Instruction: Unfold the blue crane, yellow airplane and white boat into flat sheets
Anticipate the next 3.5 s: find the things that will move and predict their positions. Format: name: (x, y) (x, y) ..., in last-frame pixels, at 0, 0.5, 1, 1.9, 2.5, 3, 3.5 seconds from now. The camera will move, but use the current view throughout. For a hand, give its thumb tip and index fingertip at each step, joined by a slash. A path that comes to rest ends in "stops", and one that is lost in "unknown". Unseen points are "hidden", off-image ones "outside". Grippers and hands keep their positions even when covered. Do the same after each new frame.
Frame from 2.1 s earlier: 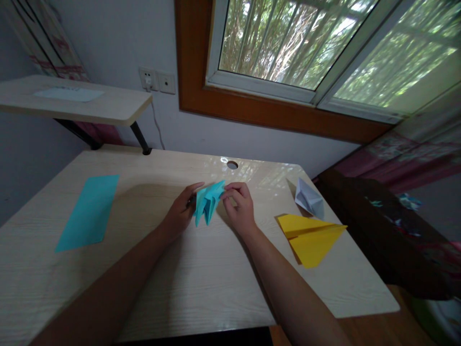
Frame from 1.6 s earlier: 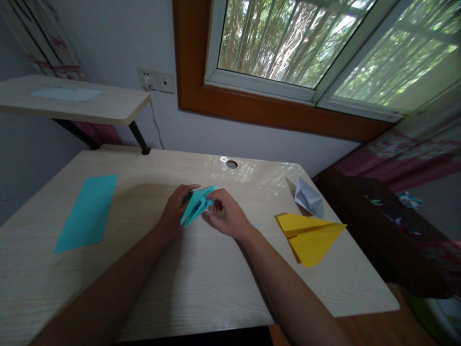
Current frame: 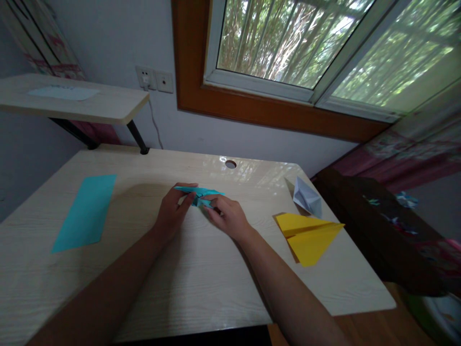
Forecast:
left hand: (195, 194)/(197, 187) (198, 198)/(203, 187) (201, 203)/(204, 193) (193, 193)/(192, 192) (187, 189)/(189, 194) (181, 187)/(184, 192) (178, 186)/(182, 192)
right hand: (207, 210)/(210, 212) (207, 215)/(205, 214) (210, 212)/(210, 210) (211, 215)/(207, 211) (216, 211)/(215, 208) (215, 207)/(215, 207) (218, 203)/(217, 203)

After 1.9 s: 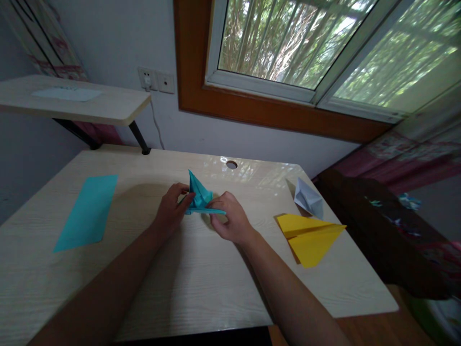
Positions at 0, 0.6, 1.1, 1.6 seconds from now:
left hand: (194, 193)/(193, 192) (188, 190)/(190, 194) (182, 187)/(185, 192) (180, 186)/(183, 192)
right hand: (212, 215)/(207, 212) (217, 211)/(216, 209) (216, 208)/(215, 208) (219, 203)/(217, 204)

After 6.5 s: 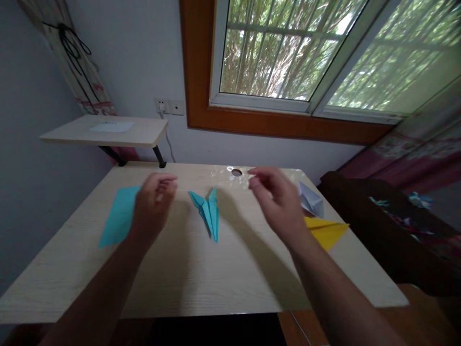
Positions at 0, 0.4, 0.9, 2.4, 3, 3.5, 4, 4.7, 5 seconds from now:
blue origami crane paper: (209, 211) (210, 211) (210, 207) (203, 196) (200, 199) (199, 202) (203, 207) (206, 200) (208, 202)
left hand: (173, 184)/(171, 178) (209, 201)/(204, 191) (203, 198)/(198, 186) (182, 186)/(178, 192) (180, 186)/(177, 193) (184, 184)/(182, 188) (191, 192)/(190, 184) (194, 193)/(184, 176) (193, 192)/(186, 176)
right hand: (249, 185)/(246, 176) (211, 203)/(214, 190) (220, 197)/(222, 189) (224, 203)/(220, 204) (221, 204)/(224, 199) (235, 191)/(225, 188) (229, 197)/(220, 187) (231, 194)/(233, 190) (232, 193)/(236, 188)

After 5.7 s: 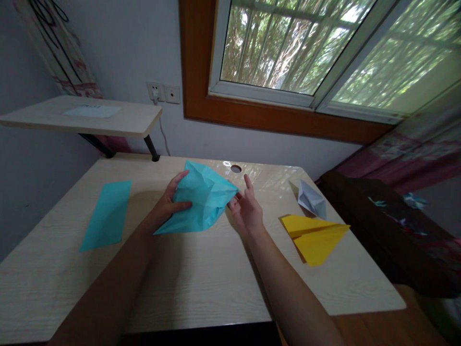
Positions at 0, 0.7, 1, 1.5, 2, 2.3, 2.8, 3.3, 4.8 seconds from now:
blue origami crane paper: (202, 200) (208, 202) (206, 204) (224, 189) (213, 183) (210, 180) (214, 195) (215, 197) (209, 199)
left hand: (192, 204)/(186, 172) (197, 203)/(186, 172) (194, 200)/(186, 173) (183, 182)/(194, 181) (201, 195)/(204, 190) (196, 191)/(198, 188) (194, 190)/(198, 190) (190, 188)/(187, 182) (189, 194)/(189, 190)
right hand: (245, 190)/(245, 176) (236, 204)/(222, 197) (229, 208)/(222, 205) (241, 185)/(238, 183) (232, 191)/(233, 190) (236, 190)/(236, 193) (233, 192)/(230, 187) (234, 191)/(232, 188) unknown

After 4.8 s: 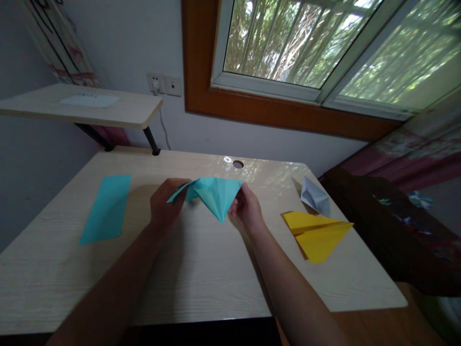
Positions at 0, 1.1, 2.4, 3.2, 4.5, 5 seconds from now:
blue origami crane paper: (211, 194) (212, 215) (212, 206) (212, 216) (208, 218) (208, 219)
left hand: (190, 188)/(190, 184) (198, 196)/(190, 173) (192, 185)/(186, 174) (192, 192)/(193, 189) (210, 213)/(215, 201) (212, 218)/(211, 197)

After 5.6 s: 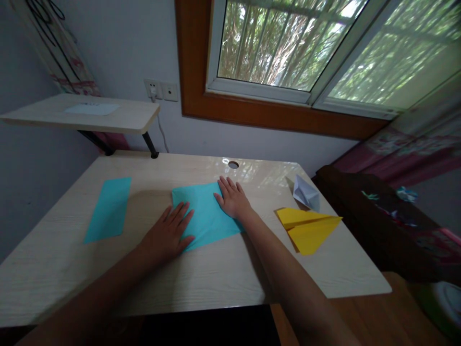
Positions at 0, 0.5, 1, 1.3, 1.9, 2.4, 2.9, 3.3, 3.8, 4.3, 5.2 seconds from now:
left hand: (193, 238)/(194, 214) (194, 224)/(195, 214) (206, 203)/(205, 188) (194, 202)/(190, 187) (190, 200)/(186, 185) (180, 195)/(177, 179) (218, 205)/(218, 192) (197, 195)/(195, 181) (189, 196)/(189, 181) (205, 221)/(206, 204) (197, 227)/(205, 212)

